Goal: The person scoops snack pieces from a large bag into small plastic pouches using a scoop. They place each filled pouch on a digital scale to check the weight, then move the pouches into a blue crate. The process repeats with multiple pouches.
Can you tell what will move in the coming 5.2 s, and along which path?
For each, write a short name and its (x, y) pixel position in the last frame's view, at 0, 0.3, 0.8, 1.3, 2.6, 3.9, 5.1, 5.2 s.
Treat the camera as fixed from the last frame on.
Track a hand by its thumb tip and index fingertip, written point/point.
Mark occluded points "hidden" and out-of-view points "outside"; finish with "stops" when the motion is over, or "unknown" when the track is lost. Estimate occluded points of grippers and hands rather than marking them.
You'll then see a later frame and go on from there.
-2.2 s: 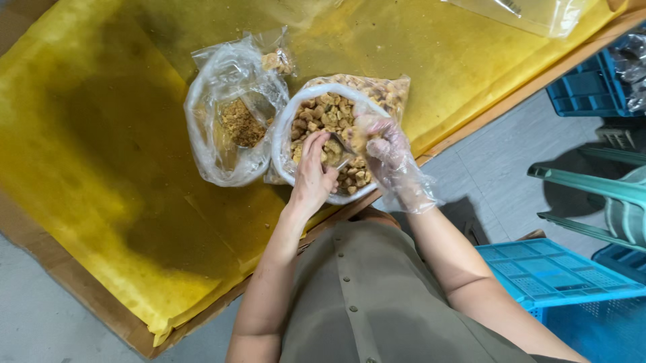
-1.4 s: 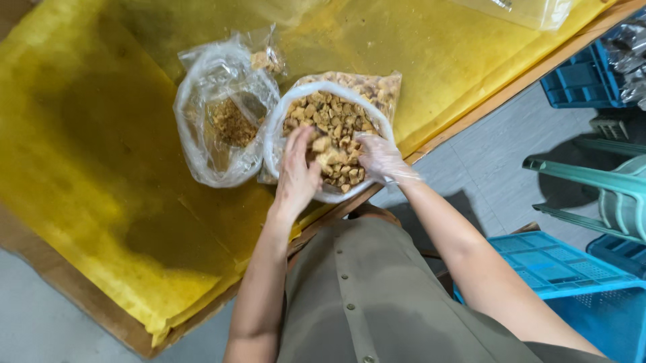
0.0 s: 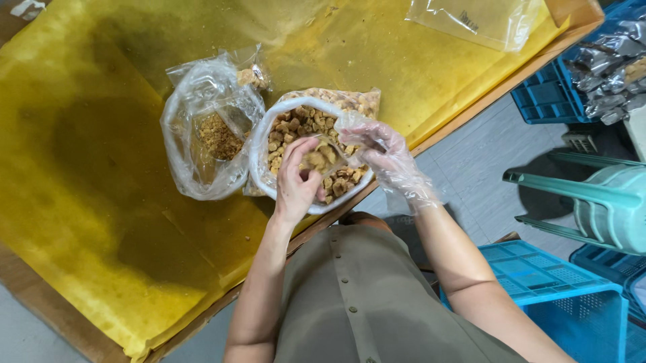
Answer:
clear and silver foil pouch: (323, 157) (318, 158) (301, 155) (331, 158) outside outside outside (556, 358)
left hand: (316, 172)/(318, 142) (311, 172)/(317, 142) (292, 173)/(296, 142) (314, 171)/(327, 142) outside outside outside outside
right hand: (363, 154)/(352, 129) (374, 146)/(363, 126) (366, 143)/(355, 128) (400, 167)/(398, 156) outside outside outside/(525, 357) outside/(514, 341)

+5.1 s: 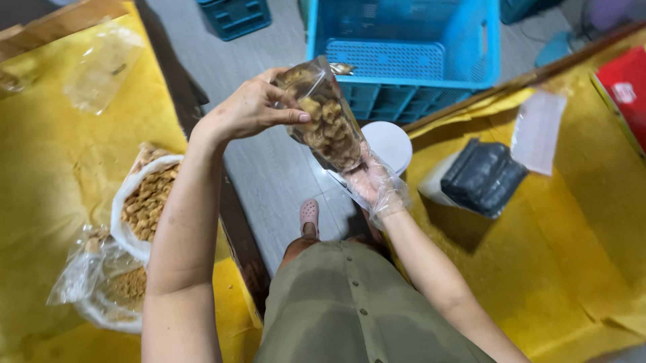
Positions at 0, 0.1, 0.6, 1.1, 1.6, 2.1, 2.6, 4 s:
clear and silver foil pouch: (323, 117) (300, 124) (195, 155) (67, 213) (83, 205) (88, 210) (70, 199) (39, 195)
left hand: (307, 122)/(307, 110) (282, 128)/(277, 121) (166, 162)/(154, 161) (68, 221)/(66, 227) (82, 220)/(81, 221) (89, 221)/(90, 222) (77, 206)/(74, 206) (25, 202)/(28, 207)
right hand: (364, 143)/(345, 136) (346, 149)/(329, 141) (245, 161)/(233, 164) (202, 182)/(194, 183) (175, 223)/(176, 204) (183, 207)/(181, 212) (59, 179)/(29, 178) (28, 134)/outside

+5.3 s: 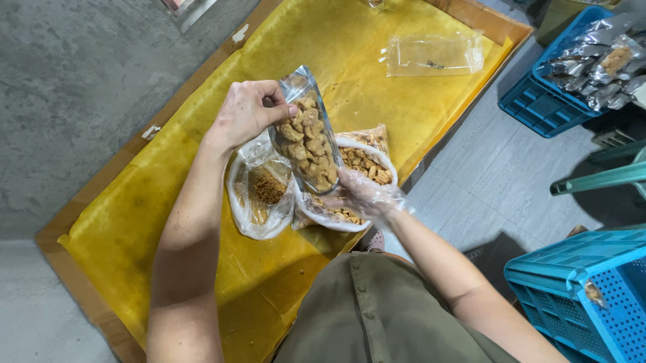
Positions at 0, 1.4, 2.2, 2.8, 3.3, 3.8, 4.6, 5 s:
clear and silver foil pouch: (306, 133) (346, 232) (365, 239) (507, 250) outside (567, 317) outside outside
left hand: (294, 113)/(279, 112) (343, 173)/(344, 168) (337, 194)/(327, 186) (519, 222)/(546, 225) outside (569, 308)/(583, 311) outside outside
right hand: (337, 170)/(328, 174) (355, 175)/(351, 174) (387, 192)/(387, 196) (642, 270)/(613, 250) outside outside outside outside

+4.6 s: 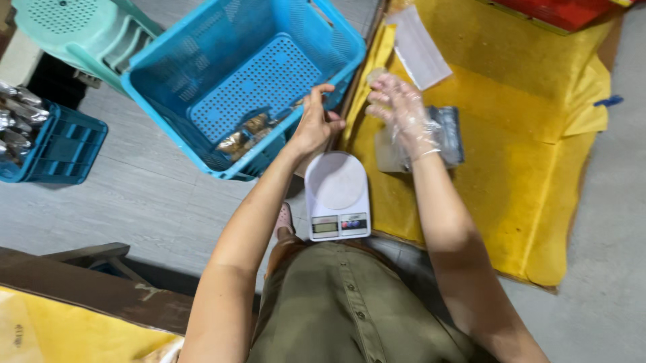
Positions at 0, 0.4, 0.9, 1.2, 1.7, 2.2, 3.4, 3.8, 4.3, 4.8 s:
clear and silver foil pouch: hidden hidden hidden hidden (384, 125) (346, 116) outside outside outside outside
left hand: (337, 106)/(329, 101) (399, 136)/(382, 113) (390, 263)/(394, 223) (362, 278)/(355, 254) (387, 123)/(385, 120) (334, 124)/(334, 114) outside outside outside outside
right hand: (388, 84)/(382, 80) (438, 77)/(428, 73) (424, 60)/(412, 56) (430, 65)/(417, 62) (425, 82)/(415, 77) (382, 84)/(369, 80) outside outside outside outside

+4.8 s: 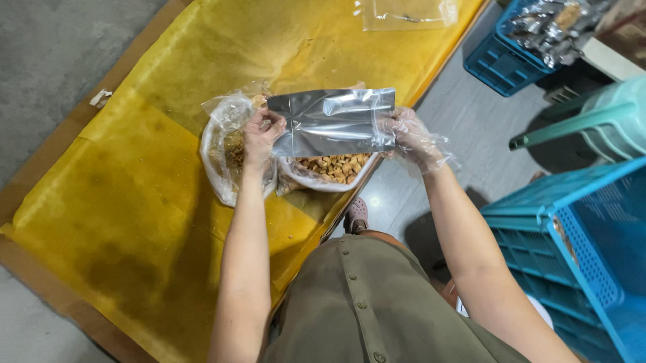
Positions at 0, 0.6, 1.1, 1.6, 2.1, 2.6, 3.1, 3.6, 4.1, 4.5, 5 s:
clear and silver foil pouch: (331, 122) (299, 103) (292, 93) (284, 98) (285, 97) (287, 98) (284, 101) (283, 102) (292, 97) (290, 93) (258, 94)
left hand: (283, 118)/(277, 111) (264, 108)/(262, 106) (250, 114)/(247, 110) (231, 114)/(237, 110) (236, 116)/(242, 114) (241, 116)/(246, 114) (246, 114)/(244, 113) (255, 116)/(238, 107) (232, 116)/(240, 116) (250, 106)/(251, 102) (255, 99)/(260, 82)
right hand: (377, 121)/(372, 120) (334, 98)/(323, 95) (323, 87)/(315, 90) (324, 91)/(323, 94) (322, 91)/(318, 93) (315, 92)/(315, 95) (312, 98)/(307, 101) (311, 97)/(310, 101) (335, 82)/(333, 88) (304, 87)/(296, 89) (291, 76)/(287, 65)

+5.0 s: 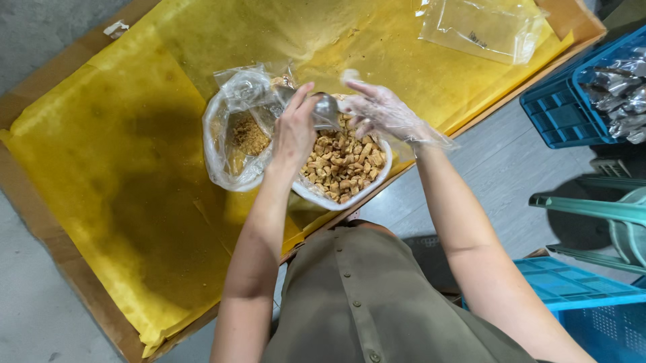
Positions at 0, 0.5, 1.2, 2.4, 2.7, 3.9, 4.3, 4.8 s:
clear and silver foil pouch: (313, 109) (306, 126) (299, 129) (284, 122) (284, 131) (340, 144) (351, 137) (354, 137)
large plastic bag of snack pieces: (341, 161) (341, 153) (335, 157) (338, 147) stops
left hand: (307, 114)/(319, 97) (286, 141)/(295, 111) (284, 140)/(290, 113) (267, 135)/(271, 114) (263, 141)/(270, 118) (346, 152)/(339, 129) (354, 153)/(345, 119) (350, 147)/(346, 120)
right hand: (355, 104)/(353, 85) (372, 130)/(375, 127) (380, 136)/(377, 124) (318, 138)/(329, 113) (315, 164)/(316, 133) (373, 127)/(379, 106) (380, 116)/(380, 112) (410, 77)/(399, 90)

